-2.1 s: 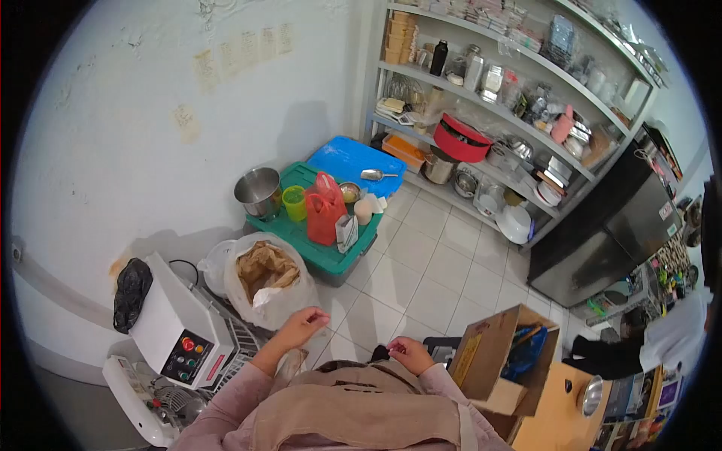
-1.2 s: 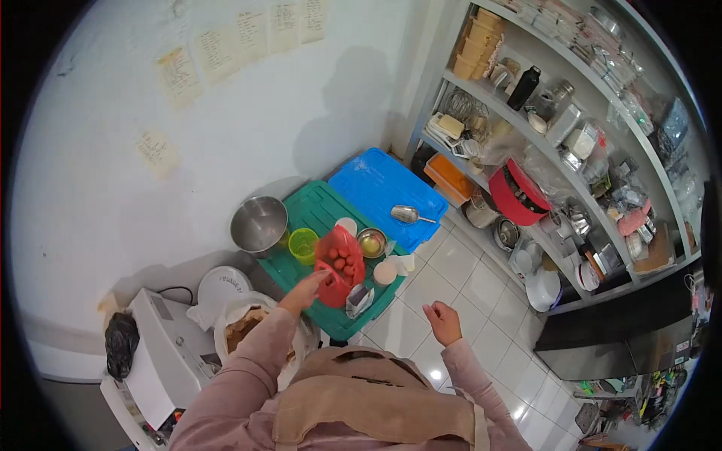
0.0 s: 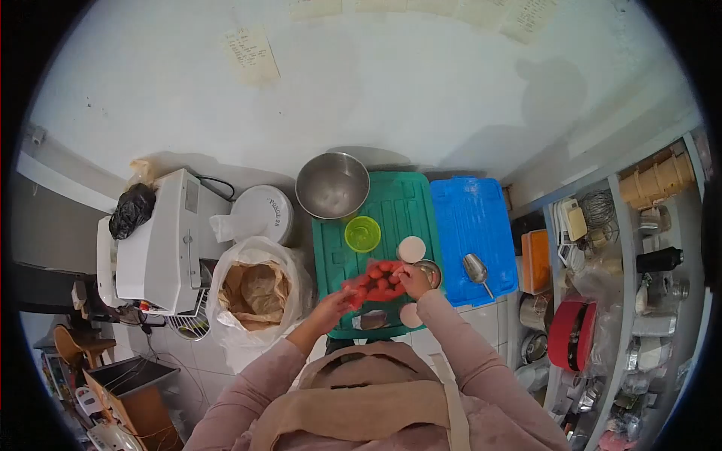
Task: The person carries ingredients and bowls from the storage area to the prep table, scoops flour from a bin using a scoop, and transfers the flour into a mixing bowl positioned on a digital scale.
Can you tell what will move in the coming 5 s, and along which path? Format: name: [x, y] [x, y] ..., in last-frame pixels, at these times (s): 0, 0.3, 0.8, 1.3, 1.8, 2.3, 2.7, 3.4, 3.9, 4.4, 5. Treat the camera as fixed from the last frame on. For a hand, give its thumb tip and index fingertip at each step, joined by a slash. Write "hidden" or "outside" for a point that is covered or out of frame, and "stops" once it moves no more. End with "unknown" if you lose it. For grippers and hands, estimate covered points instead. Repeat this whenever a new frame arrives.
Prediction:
red plastic bag of eggs: [377, 284] [375, 286] [324, 368] outside outside outside outside outside hidden outside outside
left hand: [346, 289]/[357, 292] [333, 292]/[347, 294] [267, 403]/[268, 370] outside outside outside outside unknown
right hand: [400, 274]/[396, 275] [399, 276]/[394, 277] [381, 330]/[371, 322] outside outside outside outside outside outside outside outside

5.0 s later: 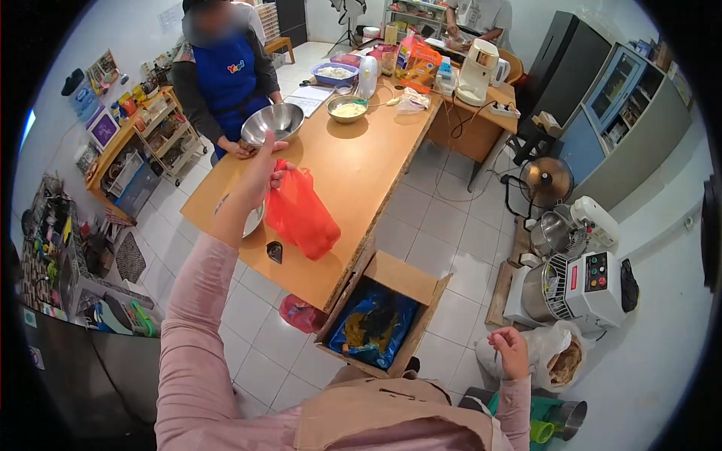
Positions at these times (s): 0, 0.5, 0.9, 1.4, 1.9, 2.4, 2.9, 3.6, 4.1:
red plastic bag of eggs: [300, 214] [305, 222] [307, 228] [310, 238] [306, 232] stops
left hand: [269, 131]/[288, 146] [283, 148]/[297, 163] [292, 166]/[302, 179] [309, 226]/[300, 204] [447, 273]/[443, 250] [543, 279]/[543, 274] [584, 335]/[582, 330] [550, 424]/[557, 419] [553, 415]/[560, 408]
right hand: [497, 336]/[495, 335] [499, 341]/[496, 340] [498, 347]/[496, 346] [504, 340]/[502, 338] [559, 340]/[556, 338] [567, 308]/[563, 308] [571, 376]/[571, 375] outside outside

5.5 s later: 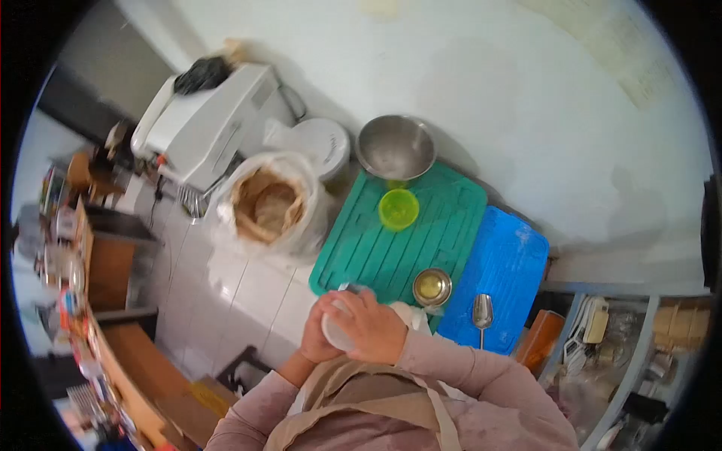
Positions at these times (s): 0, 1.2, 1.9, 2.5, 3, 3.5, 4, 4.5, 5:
tall white lidded plastic container: [340, 327] outside outside outside outside [146, 435] [161, 439] stops
small white lidded plastic container: hidden [383, 330] [179, 413] [155, 432] [154, 442] stops
left hand: [360, 347]/[333, 297] outside outside outside outside outside outside outside [218, 406]/[202, 388]
right hand: [351, 345]/[332, 308] [383, 355]/[362, 334] [176, 441]/[150, 433] [150, 447]/[141, 445] outside [149, 444]/[137, 434] [159, 438]/[143, 431] [183, 321]/[184, 308] [403, 315]/[408, 311]

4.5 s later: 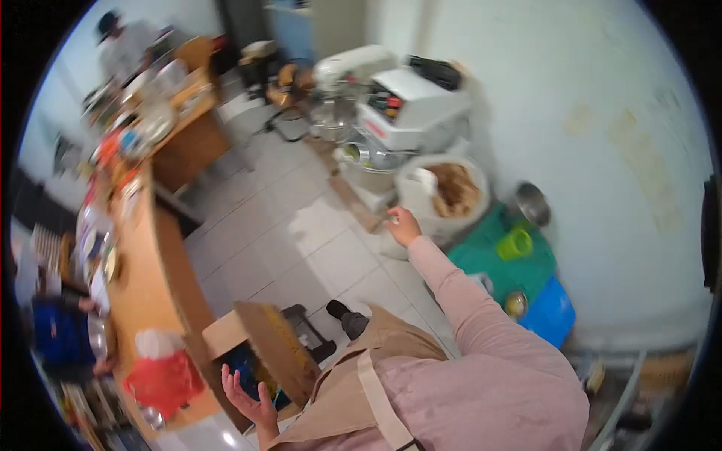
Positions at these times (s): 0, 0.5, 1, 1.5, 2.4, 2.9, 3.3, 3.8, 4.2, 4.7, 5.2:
lime green measuring cup: [514, 244] [514, 244] [518, 244] [514, 250] [177, 247] [132, 303] [119, 321] stops
silver foil pouch: [481, 282] [481, 282] [485, 283] [469, 276] [197, 315] [147, 308] [147, 306] [139, 316] stops
left hand: [261, 383]/[230, 372] [442, 304]/[448, 279] [484, 279]/[494, 274] [472, 270]/[471, 270] [196, 345]/[195, 343] [137, 310]/[138, 312] [136, 303]/[136, 306] [139, 315]/[144, 308] [168, 289]/[180, 284] [356, 254]/[346, 240] [492, 253]/[488, 236]
right hand: [386, 227]/[391, 217] [519, 303]/[520, 303] [522, 252]/[522, 258] [518, 255]/[519, 258] [190, 233]/[197, 229] [126, 295]/[132, 290] [133, 287]/[138, 287] [122, 240]/[125, 255] [222, 176]/[206, 192] [468, 261]/[475, 255] [517, 326]/[519, 328]

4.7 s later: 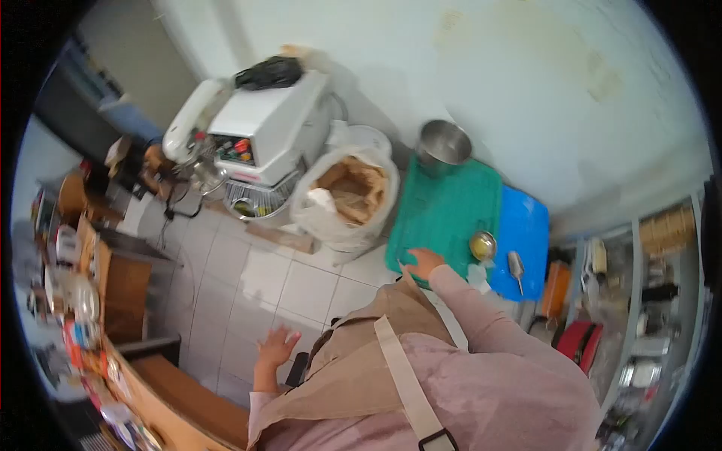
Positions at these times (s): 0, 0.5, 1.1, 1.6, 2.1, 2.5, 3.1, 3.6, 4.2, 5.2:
large steel mixing bowl: [443, 147] [443, 147] [441, 145] [439, 152] [401, 217] [274, 347] [204, 425] [183, 435] [159, 438] [159, 446]
small steel bowl with yellow liquid: [483, 245] [483, 245] [483, 245] [478, 253] [468, 247] [363, 259] [177, 352] [140, 388] [143, 408] [138, 415]
white tissue: [478, 277] [478, 277] [477, 273] [474, 278] hidden hidden hidden [141, 362] [142, 387] [131, 393]
left hand: [301, 338]/[285, 326] [428, 235]/[415, 216] [438, 152]/[422, 162] [434, 165]/[428, 162] [392, 244]/[385, 239] [299, 395]/[286, 386] [233, 449]/[228, 444] [195, 443]/[196, 446] [160, 439]/[164, 443] [153, 450]/outside
right hand: [406, 267]/[411, 251] [495, 269]/[498, 268] [495, 255]/[490, 264] [488, 257]/[486, 265] [487, 241]/[488, 248] [378, 247]/[387, 245] [170, 340]/[178, 333] [133, 376]/[137, 372] [137, 399]/[139, 394] [127, 405]/[131, 395]

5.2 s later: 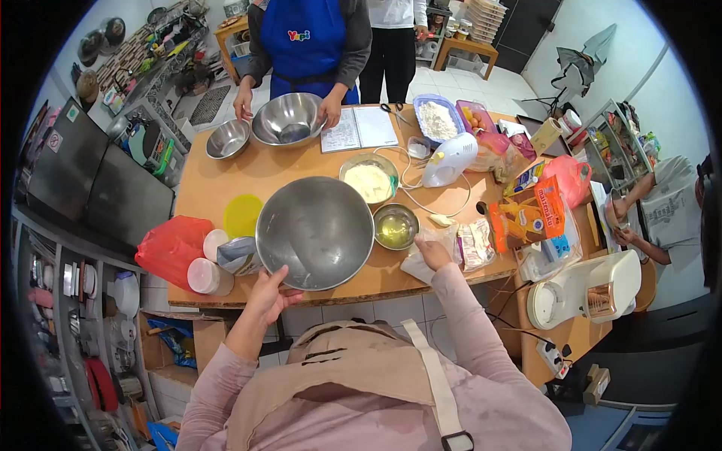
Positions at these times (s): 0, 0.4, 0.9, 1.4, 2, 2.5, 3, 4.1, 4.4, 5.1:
white tissue: [417, 264] [399, 275] [421, 264] hidden hidden hidden hidden hidden hidden hidden
metal scoop: [174, 450] [174, 450] [174, 450] [174, 450] [174, 450] [174, 450] [174, 450] [174, 450] [174, 444] [156, 430]
left hand: [285, 266]/[281, 261] [279, 284]/[279, 279] [280, 323]/[275, 312] [256, 353]/[248, 339] outside outside outside outside [181, 448]/[179, 447] [210, 439]/[210, 435]
right hand: [415, 237]/[421, 251] [390, 255]/[394, 263] [426, 245]/[434, 246] [394, 261]/[397, 246] outside outside [158, 448]/[159, 445] [163, 440]/[161, 439] [169, 437]/[167, 435] [168, 434]/[166, 431]

